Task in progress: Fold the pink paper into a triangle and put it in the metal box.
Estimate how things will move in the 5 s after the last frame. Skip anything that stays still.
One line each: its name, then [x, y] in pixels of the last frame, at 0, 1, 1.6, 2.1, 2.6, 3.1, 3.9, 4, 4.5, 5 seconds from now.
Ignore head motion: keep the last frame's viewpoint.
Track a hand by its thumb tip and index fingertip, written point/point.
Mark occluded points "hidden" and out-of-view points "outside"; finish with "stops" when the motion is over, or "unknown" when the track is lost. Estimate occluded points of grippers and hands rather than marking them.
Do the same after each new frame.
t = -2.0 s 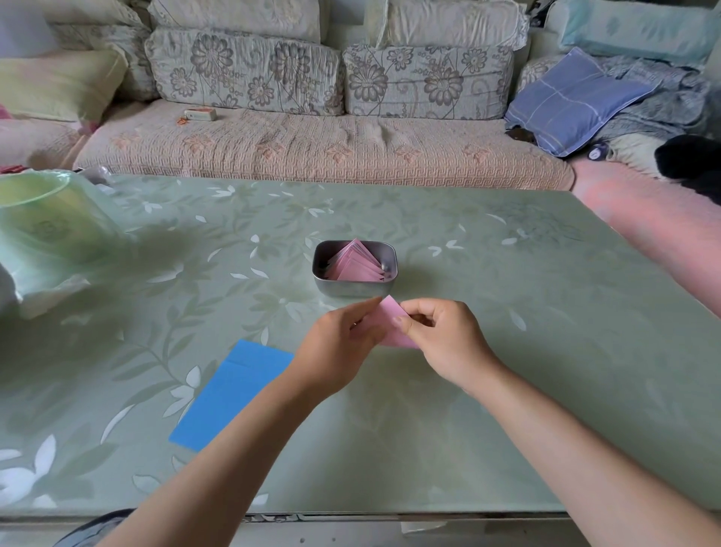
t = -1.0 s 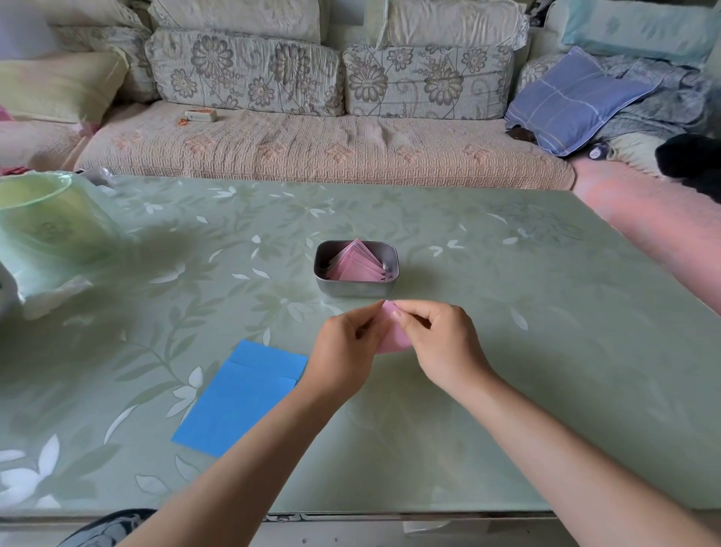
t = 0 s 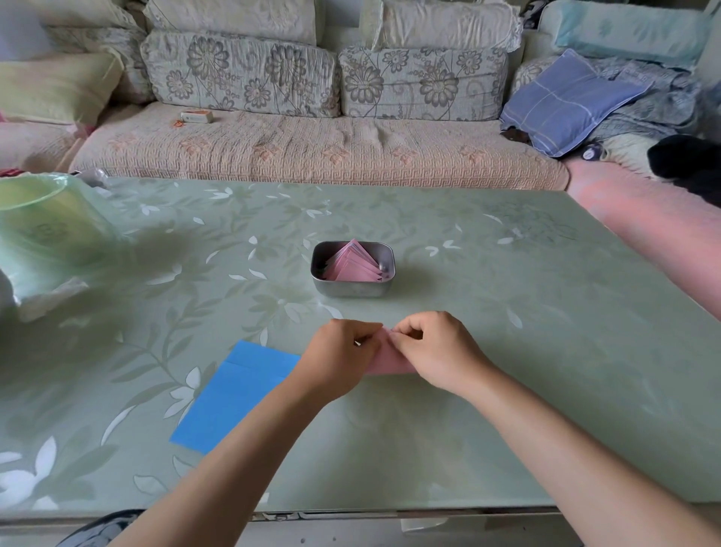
pink paper: [385, 356] [381, 367] [384, 362] [383, 359] [385, 366] [379, 370] [390, 364] [393, 364] [400, 366] [395, 363]
left hand: [372, 336]/[377, 349] [385, 361]/[390, 363] [391, 414]/[383, 390] [395, 415]/[395, 381] [386, 407]/[378, 384] [350, 399]/[329, 404] [407, 416]/[403, 379] [413, 418]/[408, 379] [415, 408]/[411, 378] [389, 375]/[394, 332]
right hand: [385, 328]/[390, 346] [384, 347]/[376, 349] [385, 360]/[381, 354] [407, 376]/[398, 386] [411, 400]/[404, 397] [412, 396]/[395, 388] [415, 395]/[402, 390] [420, 395]/[408, 392] [454, 392]/[435, 383] [412, 374]/[414, 347]

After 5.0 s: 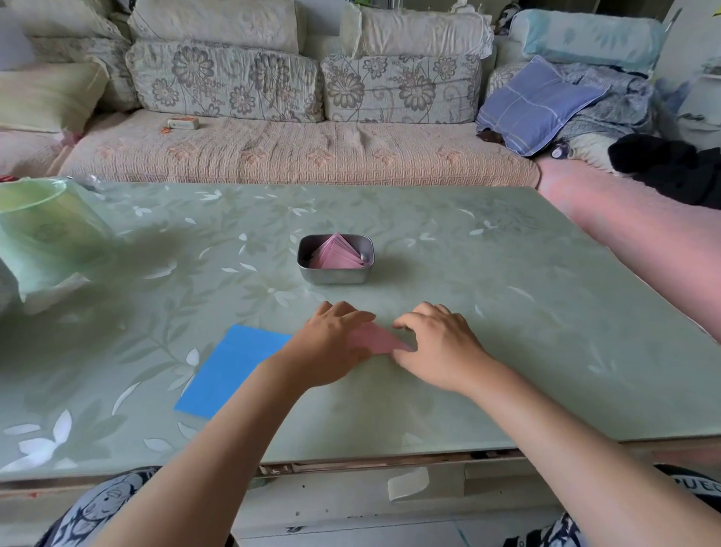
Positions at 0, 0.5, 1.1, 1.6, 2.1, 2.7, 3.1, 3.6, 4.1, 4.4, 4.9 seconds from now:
pink paper: [375, 338] [364, 317] [371, 314] [370, 320] [369, 325] [344, 307] [363, 312] [365, 314] [372, 304] [366, 314] [350, 311]
left hand: [370, 349]/[374, 311] [367, 349]/[361, 271] [361, 312]/[365, 311] [364, 309]/[364, 311] [366, 312]/[366, 316] [331, 297]/[336, 300] [352, 303]/[357, 305] [345, 309]/[353, 309] [309, 291]/[315, 290] [360, 303]/[360, 308] [339, 296]/[340, 303]
right hand: [390, 347]/[391, 324] [376, 327]/[384, 329] [388, 299]/[383, 288] [388, 308]/[384, 312] [378, 316]/[386, 317] [406, 303]/[408, 302] [378, 304]/[380, 310] [384, 301]/[385, 308] [399, 292]/[400, 299] [383, 303]/[382, 306] [391, 298]/[394, 303]

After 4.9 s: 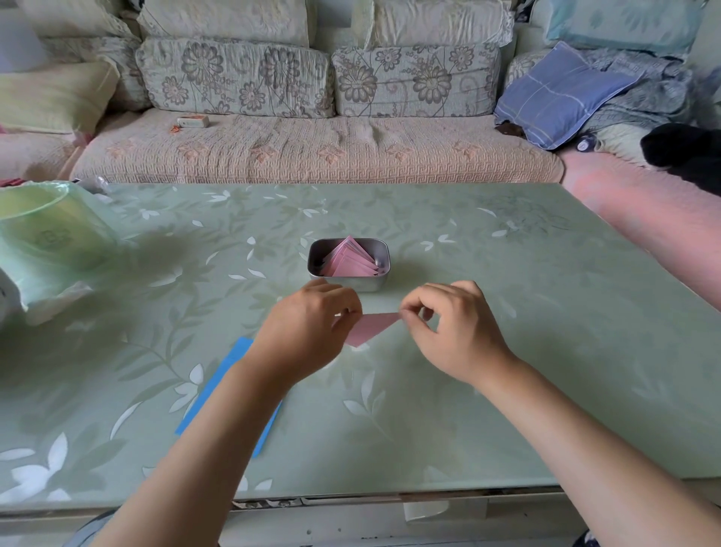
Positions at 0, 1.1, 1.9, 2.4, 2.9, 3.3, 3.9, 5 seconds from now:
pink paper: [365, 326] [372, 306] [382, 321] [397, 336] [397, 357] [394, 363] [402, 365] [405, 367]
left hand: [352, 310]/[354, 318] [363, 310]/[370, 309] [386, 311]/[383, 316] [380, 330]/[384, 315] [386, 347]/[385, 342] [385, 349]/[384, 344] [370, 360]/[407, 366] [406, 378]/[425, 355]
right hand: [410, 311]/[413, 318] [386, 320]/[391, 326] [391, 318]/[390, 321] [400, 328]/[401, 332] [397, 348]/[402, 351] [391, 354]/[397, 336] [406, 359]/[409, 344] [425, 344]/[415, 340]

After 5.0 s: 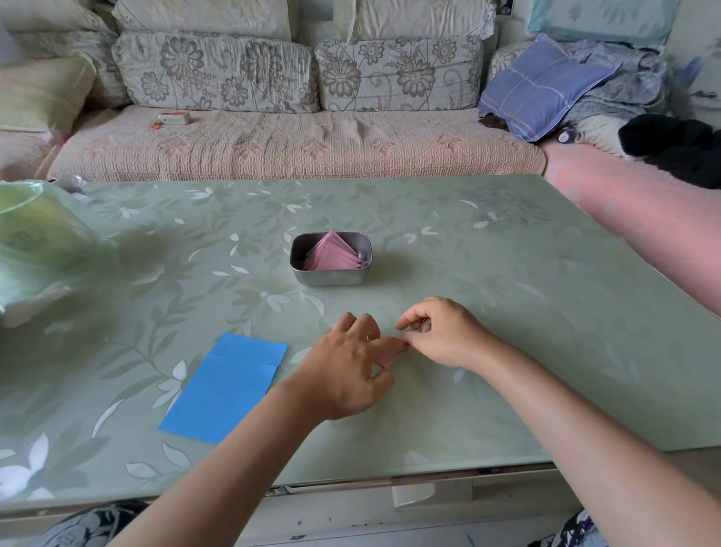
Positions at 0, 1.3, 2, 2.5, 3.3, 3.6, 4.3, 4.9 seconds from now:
pink paper: [388, 356] [389, 351] [380, 339] [371, 326] [369, 329] [355, 314] [361, 329] [362, 314]
left hand: [387, 367]/[406, 344] [390, 369]/[386, 348] [389, 379]/[392, 317] [370, 314]/[371, 319] [362, 310]/[368, 317] [340, 297]/[346, 306] [368, 320]/[364, 327] [337, 298]/[344, 302]
right hand: [407, 333]/[397, 330] [425, 323]/[401, 326] [395, 323]/[391, 320] [388, 309]/[388, 316] [389, 313]/[393, 322] [403, 309]/[408, 318] [369, 322]/[376, 326] [387, 304]/[392, 312]

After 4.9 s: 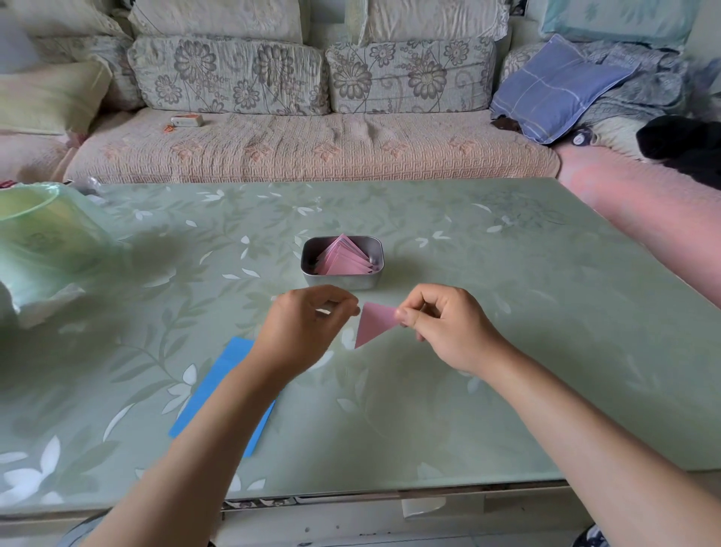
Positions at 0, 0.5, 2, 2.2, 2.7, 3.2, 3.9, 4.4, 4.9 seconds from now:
pink paper: [374, 320] [384, 332] [387, 334] [384, 345] [384, 350] [354, 322] [341, 270] [351, 263] [341, 263]
left hand: [349, 304]/[356, 308] [375, 313]/[379, 321] [375, 317]/[380, 321] [381, 319]/[383, 322] [376, 324]/[382, 328] [334, 299]/[340, 305] [315, 283]/[315, 285] [323, 295]/[305, 266] [321, 293]/[305, 267]
right hand: [399, 310]/[405, 319] [392, 309]/[392, 315] [392, 311]/[389, 320] [389, 321]/[386, 327] [391, 325]/[385, 329] [406, 314]/[410, 322] [347, 273]/[351, 272] [358, 265]/[360, 265] [354, 268]/[360, 261]

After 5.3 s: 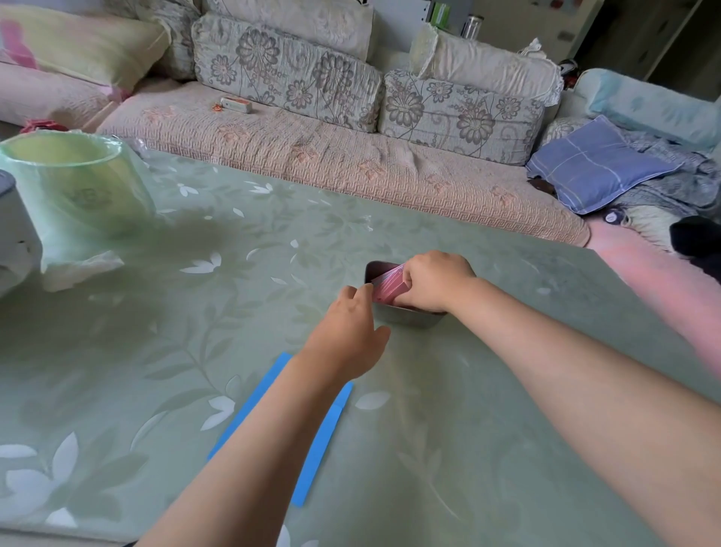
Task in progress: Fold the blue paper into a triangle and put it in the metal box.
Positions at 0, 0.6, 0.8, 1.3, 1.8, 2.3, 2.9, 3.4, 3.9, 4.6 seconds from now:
blue paper sheet: [317, 450] [317, 450] [317, 450] [279, 463] [278, 460] [401, 411] [454, 382] [465, 376] [486, 381] [491, 388]
left hand: [385, 322]/[369, 289] [372, 327]/[355, 282] [342, 355]/[327, 297] [299, 459]/[293, 356] [302, 401]/[298, 352] [358, 347]/[345, 352] [401, 335]/[407, 338] [408, 346]/[413, 346] [438, 357]/[433, 356] [442, 361]/[439, 352]
right hand: [394, 298]/[415, 289] [393, 295]/[403, 282] [363, 323]/[364, 316] [297, 429]/[315, 374] [316, 405]/[329, 404] [438, 397]/[402, 349] [473, 401]/[439, 368] [439, 388]/[444, 388] [449, 366]/[459, 371] [450, 364]/[451, 373]

